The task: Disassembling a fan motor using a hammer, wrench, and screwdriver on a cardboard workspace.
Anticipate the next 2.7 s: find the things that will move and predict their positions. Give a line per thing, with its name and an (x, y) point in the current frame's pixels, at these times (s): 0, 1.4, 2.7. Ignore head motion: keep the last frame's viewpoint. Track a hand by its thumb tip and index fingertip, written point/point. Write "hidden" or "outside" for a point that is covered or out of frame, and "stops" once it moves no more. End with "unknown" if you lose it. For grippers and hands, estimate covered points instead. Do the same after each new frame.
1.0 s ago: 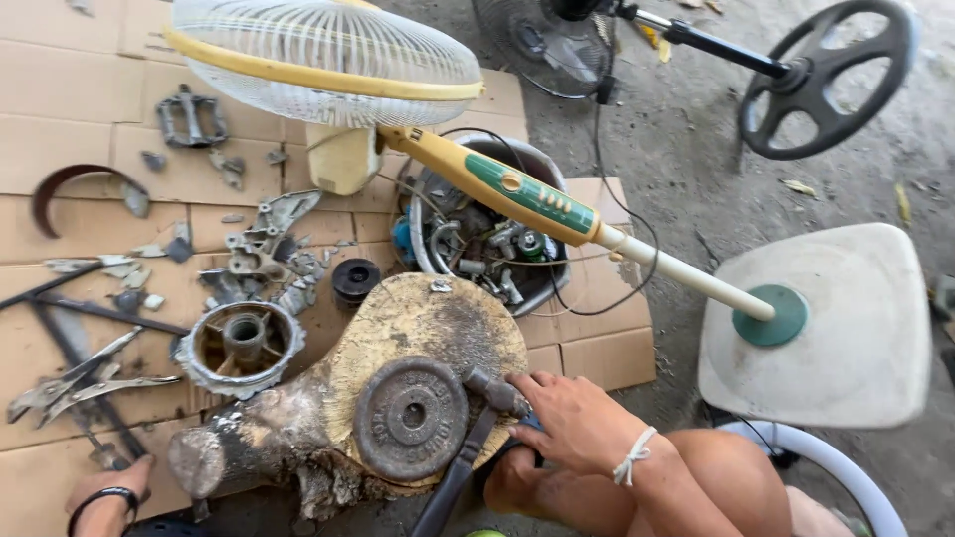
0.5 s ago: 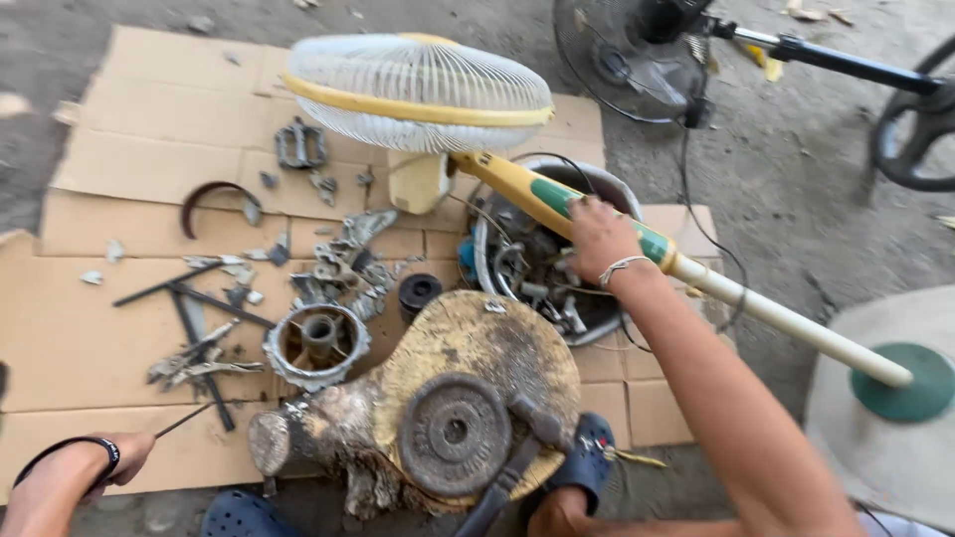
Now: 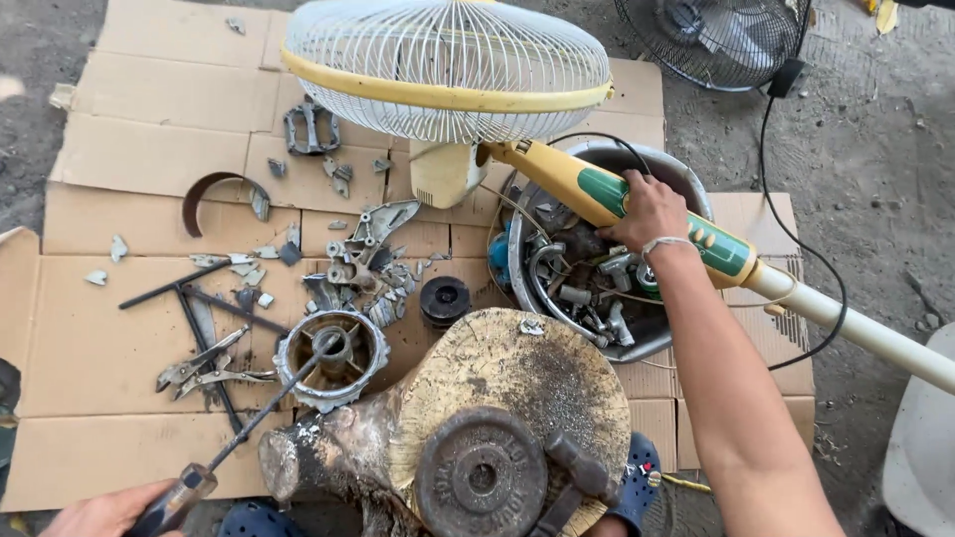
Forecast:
yellow and white pedestal fan: (619, 198) (676, 450) outside
long screwdriver with dark handle: (227, 450) (115, 330) outside
left hand: (183, 521)/(184, 478) (246, 398)/(180, 409) outside/(117, 428)
right hand: (604, 233)/(634, 177) (641, 392)/(636, 325) outside

